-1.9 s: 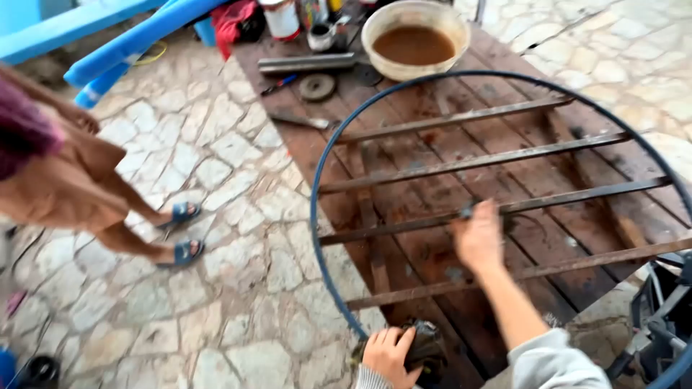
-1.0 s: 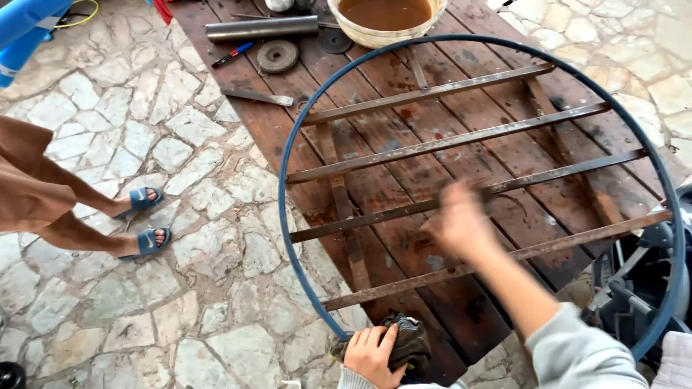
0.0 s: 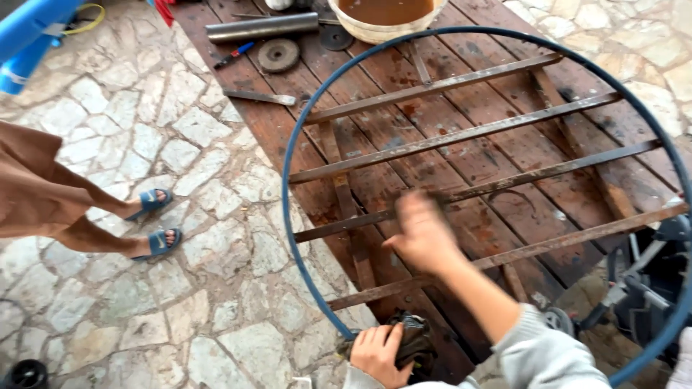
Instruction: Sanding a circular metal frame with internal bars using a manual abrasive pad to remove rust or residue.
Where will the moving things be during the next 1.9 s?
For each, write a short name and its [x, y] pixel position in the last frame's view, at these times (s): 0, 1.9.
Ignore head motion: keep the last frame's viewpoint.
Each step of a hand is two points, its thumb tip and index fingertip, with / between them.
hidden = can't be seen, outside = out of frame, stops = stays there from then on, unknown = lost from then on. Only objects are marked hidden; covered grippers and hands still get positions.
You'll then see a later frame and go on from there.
dark abrasive pad: [419, 205] [372, 219]
olive green cloth: [404, 343] [214, 386]
left hand: [414, 361]/[401, 324] outside
right hand: [387, 243]/[402, 200] [334, 250]/[354, 207]

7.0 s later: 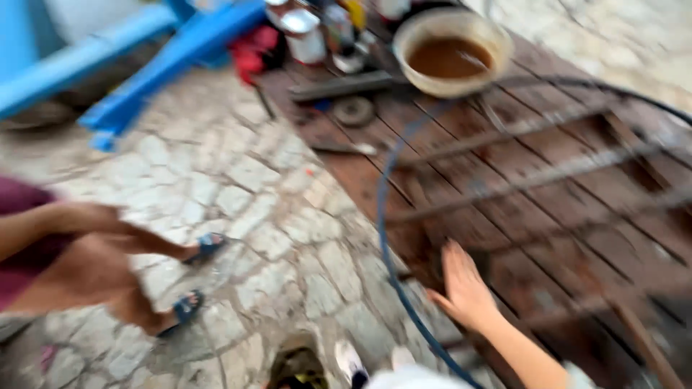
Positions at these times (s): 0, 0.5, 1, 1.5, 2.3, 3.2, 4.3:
dark abrasive pad: [458, 261] [436, 262] [460, 272] [458, 259] [429, 271] [490, 260] [490, 257]
olive green cloth: hidden [319, 379] [321, 373] [328, 373] [330, 372] [328, 380] [337, 371]
right hand: [428, 292]/[446, 250] [403, 300]/[424, 252] [435, 313]/[443, 265] [425, 292]/[443, 248] [408, 322]/[414, 266] [457, 285]/[485, 247] [451, 292]/[473, 251]

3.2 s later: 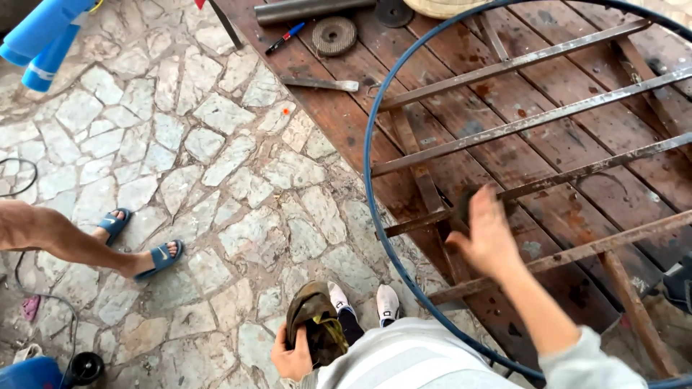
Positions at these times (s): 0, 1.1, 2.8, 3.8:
dark abrasive pad: [482, 205] [482, 202] [542, 182] [468, 201]
right hand: [446, 233]/[477, 192] [439, 239]/[464, 195] [517, 211]/[537, 163] [451, 228]/[456, 187]

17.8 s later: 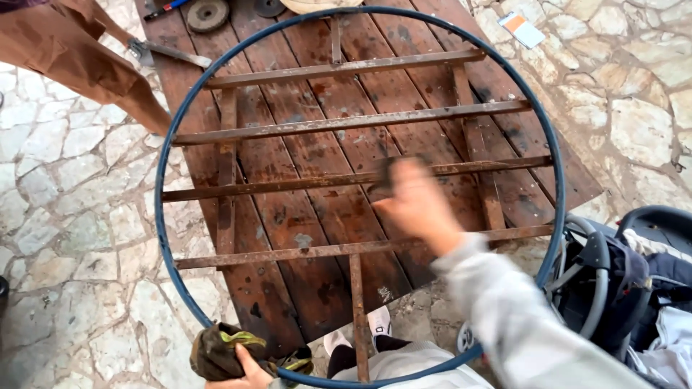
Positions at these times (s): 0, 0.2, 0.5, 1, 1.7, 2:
dark abrasive pad: [400, 173] [505, 162] [369, 181] [281, 194] [293, 186] [219, 193]
olive green cloth: hidden [227, 350] [231, 354] [235, 355] [193, 281] [200, 279]
right hand: [382, 202]/[402, 163] [458, 176]/[494, 152] [349, 213]/[372, 173] [260, 231]/[282, 187] [265, 216]/[293, 182] [195, 222]/[228, 182]

